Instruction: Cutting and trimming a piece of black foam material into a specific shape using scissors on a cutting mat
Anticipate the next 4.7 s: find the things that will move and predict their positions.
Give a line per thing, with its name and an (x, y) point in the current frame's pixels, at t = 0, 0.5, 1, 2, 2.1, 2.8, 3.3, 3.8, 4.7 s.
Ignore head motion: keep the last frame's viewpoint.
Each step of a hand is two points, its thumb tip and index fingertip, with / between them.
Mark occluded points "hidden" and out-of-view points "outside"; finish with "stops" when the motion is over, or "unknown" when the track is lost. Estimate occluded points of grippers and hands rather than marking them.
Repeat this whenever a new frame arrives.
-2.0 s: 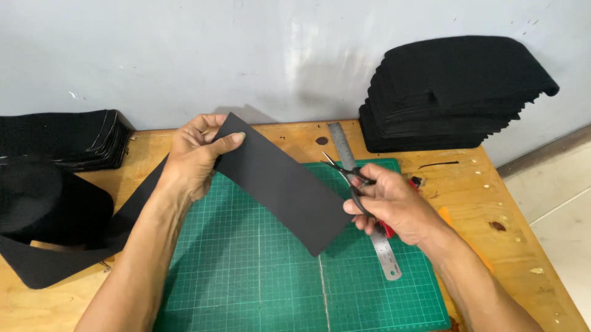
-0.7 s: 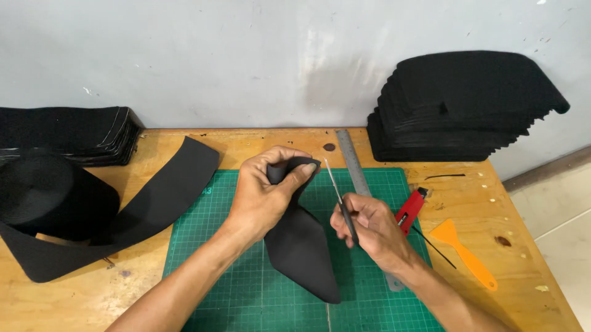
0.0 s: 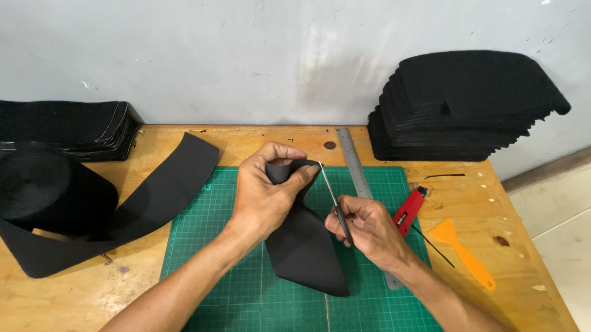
black rectangular foam piece: (301, 234) (300, 235) (312, 242) (313, 244) (314, 245) (307, 242) (292, 243) (284, 244) (266, 240)
left hand: (314, 167)/(303, 159) (313, 169)/(307, 157) (330, 180)/(324, 174) (331, 179)/(318, 180) (330, 179)/(317, 180) (328, 180)/(317, 176) (323, 182)/(319, 171) (317, 184)/(315, 171) (303, 187)/(295, 169)
right hand: (329, 222)/(338, 232) (322, 218)/(335, 232) (324, 215)/(331, 230) (330, 222)/(324, 225) (330, 221)/(325, 224) (330, 225)/(332, 233) (322, 227)/(332, 239) (322, 227)/(332, 240) (315, 228)/(335, 242)

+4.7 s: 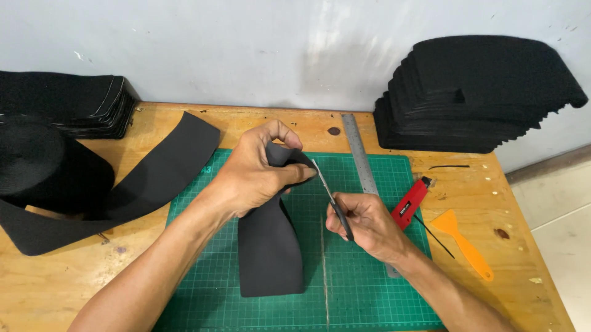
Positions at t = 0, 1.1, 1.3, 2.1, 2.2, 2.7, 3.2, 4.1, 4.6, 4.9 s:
black rectangular foam piece: (268, 226) (263, 213) (232, 203) (310, 227) (316, 230) (325, 238) stops
black-handled scissors: (333, 201) (400, 153) (393, 156) (348, 186) (347, 188) (341, 194) stops
left hand: (308, 173)/(300, 154) (287, 151)/(284, 132) (254, 130)/(249, 111) (323, 149)/(314, 140) (328, 152)/(320, 142) (331, 156)/(326, 149) (332, 156)/(325, 153) stops
right hand: (319, 215)/(338, 230) (401, 164)/(371, 174) (392, 169)/(362, 170) (334, 200)/(338, 212) (336, 201)/(339, 211) (332, 202)/(335, 217) (333, 204)/(336, 218) (328, 200)/(333, 217) (334, 206)/(336, 218) (334, 205)/(336, 218)

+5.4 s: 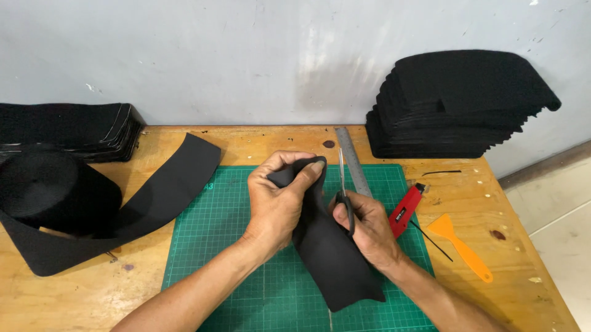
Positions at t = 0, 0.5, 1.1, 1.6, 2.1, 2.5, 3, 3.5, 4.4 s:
black rectangular foam piece: (322, 235) (321, 241) (324, 244) (323, 244) (324, 244) (323, 244) (323, 242) (316, 238) (288, 243)
black-handled scissors: (344, 194) (338, 201) (338, 200) (337, 200) (337, 199) (337, 199) (334, 197) (351, 186) (388, 158)
left hand: (320, 164)/(314, 157) (326, 168)/(318, 160) (330, 171)/(322, 164) (328, 170)/(320, 164) (329, 170)/(321, 163) (326, 170)/(319, 163) (323, 168)/(317, 163) (322, 168)/(311, 155) (326, 188)/(320, 162)
right hand: (333, 200)/(333, 220) (325, 209)/(324, 222) (327, 206)/(327, 221) (324, 206)/(328, 223) (323, 206)/(325, 222) (325, 205)/(327, 221) (325, 206)/(330, 223) (340, 192)/(337, 212) (375, 165)/(369, 178)

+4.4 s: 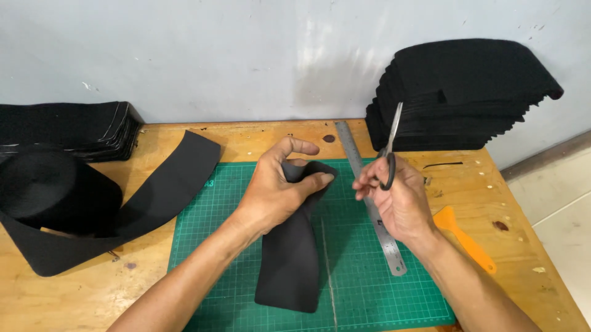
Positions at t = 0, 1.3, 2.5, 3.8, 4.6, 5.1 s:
black rectangular foam piece: (290, 238) (286, 234) (275, 230) (277, 217) (284, 227) (290, 229)
black-handled scissors: (389, 150) (334, 197) (342, 190) (345, 186) (337, 196) (336, 196)
left hand: (327, 182)/(320, 156) (319, 169)/(309, 150) (313, 174)/(306, 149) (309, 158)/(295, 133) (322, 171)/(309, 146) (323, 170)/(309, 151)
right hand: (376, 158)/(370, 171) (325, 208)/(328, 224) (335, 201)/(331, 213) (344, 199)/(342, 216) (329, 209)/(332, 227) (325, 209)/(331, 226)

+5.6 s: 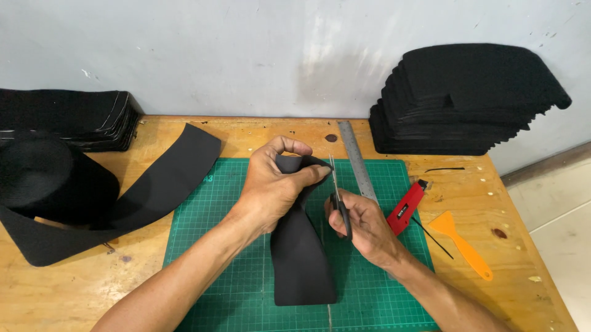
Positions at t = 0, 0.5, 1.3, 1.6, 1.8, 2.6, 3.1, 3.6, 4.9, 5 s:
black rectangular foam piece: (295, 231) (294, 232) (287, 230) (283, 230) (280, 229) (282, 231) (275, 231) (269, 231) (291, 222) (294, 221)
black-handled scissors: (338, 197) (337, 198) (337, 201) (336, 200) (336, 201) (336, 201) (337, 204) (335, 205) (359, 183) (355, 187)
left hand: (327, 173)/(315, 154) (328, 170)/(313, 154) (322, 171)/(310, 154) (319, 172)/(309, 154) (320, 172)/(309, 155) (322, 173)/(313, 158) (319, 175)/(310, 158) (315, 175)/(306, 160) (316, 166)/(308, 149) (321, 164)/(313, 145)
right hand: (326, 210)/(329, 227) (323, 212)/(331, 228) (322, 217)/(332, 232) (322, 218)/(334, 232) (324, 219)/(334, 231) (324, 219)/(333, 234) (331, 222)/(338, 242) (321, 226)/(338, 235) (349, 192)/(355, 211) (345, 203)/(351, 215)

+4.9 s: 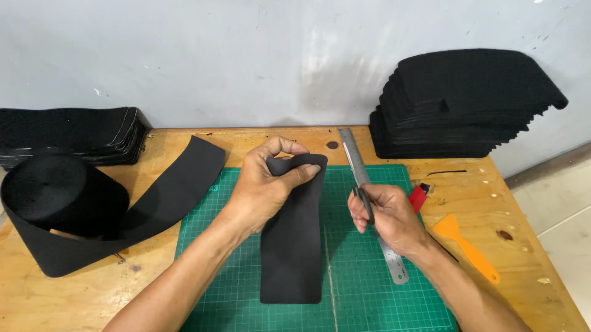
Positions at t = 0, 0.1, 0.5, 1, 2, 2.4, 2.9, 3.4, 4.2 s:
black rectangular foam piece: (293, 228) (295, 227) (305, 236) (308, 239) (310, 240) (307, 238) (300, 236) (303, 233) (280, 226)
black-handled scissors: (358, 188) (354, 192) (347, 200) (345, 199) (343, 201) (341, 201) (343, 201) (363, 182) (379, 166)
left hand: (315, 173)/(307, 157) (320, 171)/(311, 153) (326, 173)/(315, 155) (325, 175)/(313, 160) (325, 174)/(310, 165) (323, 172)/(309, 161) (322, 174)/(308, 162) (323, 171)/(314, 157) (292, 164)/(282, 133)
right hand: (348, 197)/(355, 216) (345, 208)/(351, 220) (339, 215)/(343, 228) (339, 213)/(342, 230) (329, 216)/(340, 231) (328, 217)/(339, 232) (330, 217)/(346, 233) (347, 199)/(353, 206) (361, 179)/(383, 166)

